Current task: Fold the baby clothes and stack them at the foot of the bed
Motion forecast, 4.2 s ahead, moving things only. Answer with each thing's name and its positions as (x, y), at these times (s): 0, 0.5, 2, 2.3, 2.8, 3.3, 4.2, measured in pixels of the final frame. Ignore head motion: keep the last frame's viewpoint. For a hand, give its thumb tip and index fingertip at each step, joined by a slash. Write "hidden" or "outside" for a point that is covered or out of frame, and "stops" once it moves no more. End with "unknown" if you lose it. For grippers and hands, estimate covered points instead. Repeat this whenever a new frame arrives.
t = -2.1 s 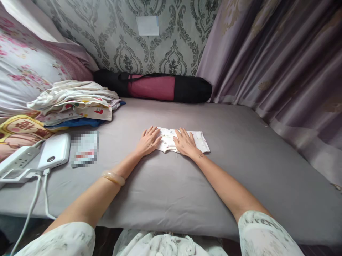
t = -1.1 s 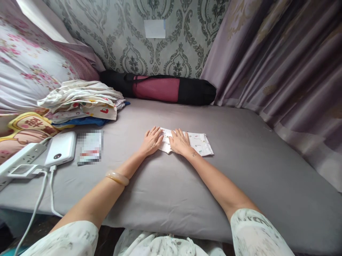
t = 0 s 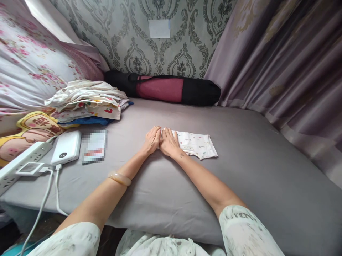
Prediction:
folded white patterned baby garment: (186, 144) (184, 143) (216, 146) (256, 156) (313, 174) (314, 172) (318, 173)
left hand: (159, 131)/(162, 128) (160, 132)/(162, 132) (190, 131)/(185, 132) (228, 144)/(219, 145) (277, 162)/(269, 164) (275, 162)/(271, 164) (274, 165)/(264, 157)
right hand: (160, 136)/(163, 129) (184, 133)/(182, 127) (221, 142)/(226, 145) (258, 147)/(262, 148) (324, 162)/(326, 164) (337, 169)/(331, 165) (309, 169)/(309, 166)

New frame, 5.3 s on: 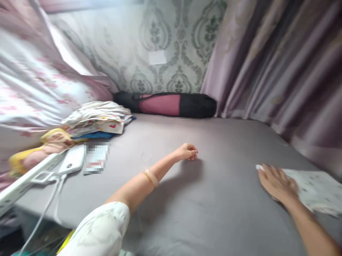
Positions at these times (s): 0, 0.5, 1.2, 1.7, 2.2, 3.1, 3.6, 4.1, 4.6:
cream long-sleeved printed baby shirt: (100, 112) (100, 112) (101, 110) (100, 109) (114, 104) (169, 131) (168, 128) (172, 151) (174, 162)
left hand: (197, 152)/(198, 154) (137, 134)/(135, 136) (86, 116)/(82, 114) (86, 111)/(81, 113) (114, 86)/(111, 82) (175, 115)/(177, 109) (153, 110)/(152, 111) (153, 115)/(153, 119) (161, 137)/(158, 138)

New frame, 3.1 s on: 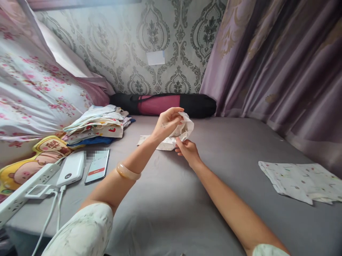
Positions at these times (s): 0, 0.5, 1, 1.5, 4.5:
cream long-sleeved printed baby shirt: (175, 134) (174, 130) (183, 155) (182, 165) (187, 123)
left hand: (183, 118)/(184, 111) (161, 113)/(158, 114) (163, 119)/(162, 123) (169, 140)/(165, 141) (165, 108)/(162, 113)
right hand: (176, 139)/(177, 144) (192, 129)/(193, 131) (200, 131)/(197, 135) (195, 145)/(194, 144) (216, 116)/(213, 120)

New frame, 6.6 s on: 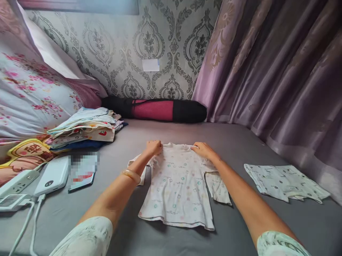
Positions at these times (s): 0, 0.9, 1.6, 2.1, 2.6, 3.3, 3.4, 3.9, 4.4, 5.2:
cream long-sleeved printed baby shirt: (177, 183) (173, 167) (174, 167) (176, 166) (171, 162) stops
left hand: (161, 147)/(161, 149) (161, 136)/(160, 137) (167, 135)/(166, 136) (174, 136)/(172, 134) (193, 147)/(195, 145) stops
right hand: (192, 147)/(194, 150) (188, 139)/(189, 139) (183, 137)/(184, 137) (204, 141)/(203, 142) (207, 165)/(207, 160) (235, 158)/(226, 155) (232, 153)/(224, 151) (223, 157)/(225, 157) (234, 160)/(234, 159) (201, 152)/(204, 147)

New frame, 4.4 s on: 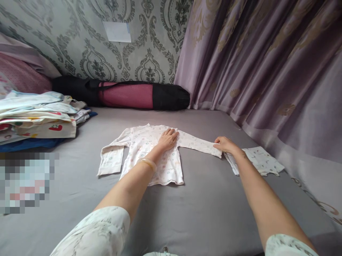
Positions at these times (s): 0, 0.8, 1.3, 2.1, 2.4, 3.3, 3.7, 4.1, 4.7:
left hand: (176, 138)/(179, 133) (175, 137)/(177, 132) (176, 137)/(177, 133) (106, 157)/(102, 155) (108, 158)/(101, 159) (86, 157)/(95, 152) (86, 148)/(88, 148) (87, 144)/(81, 147) (83, 137)/(87, 135)
right hand: (214, 146)/(214, 145) (183, 141)/(187, 135) (201, 147)/(205, 141) (155, 133)/(160, 127) (144, 135)/(145, 128) (131, 133)/(136, 128) stops

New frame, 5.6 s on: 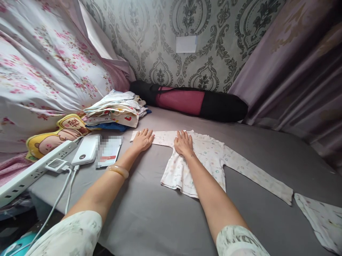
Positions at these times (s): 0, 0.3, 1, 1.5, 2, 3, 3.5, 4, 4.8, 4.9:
left hand: (154, 136)/(152, 131) (152, 135)/(152, 131) (168, 173)/(158, 177) (167, 172)/(159, 170) (171, 163)/(164, 162) (173, 150)/(173, 144) (173, 152)/(176, 149) (189, 164)/(187, 152) (198, 161)/(194, 150) (198, 161)/(194, 150)
right hand: (177, 138)/(178, 132) (182, 135)/(183, 129) (224, 194)/(230, 203) (226, 197)/(230, 201) (228, 185)/(233, 195) (225, 166)/(223, 166) (225, 169)/(220, 164) (199, 169)/(203, 158) (200, 144)/(204, 138) (200, 144)/(205, 138)

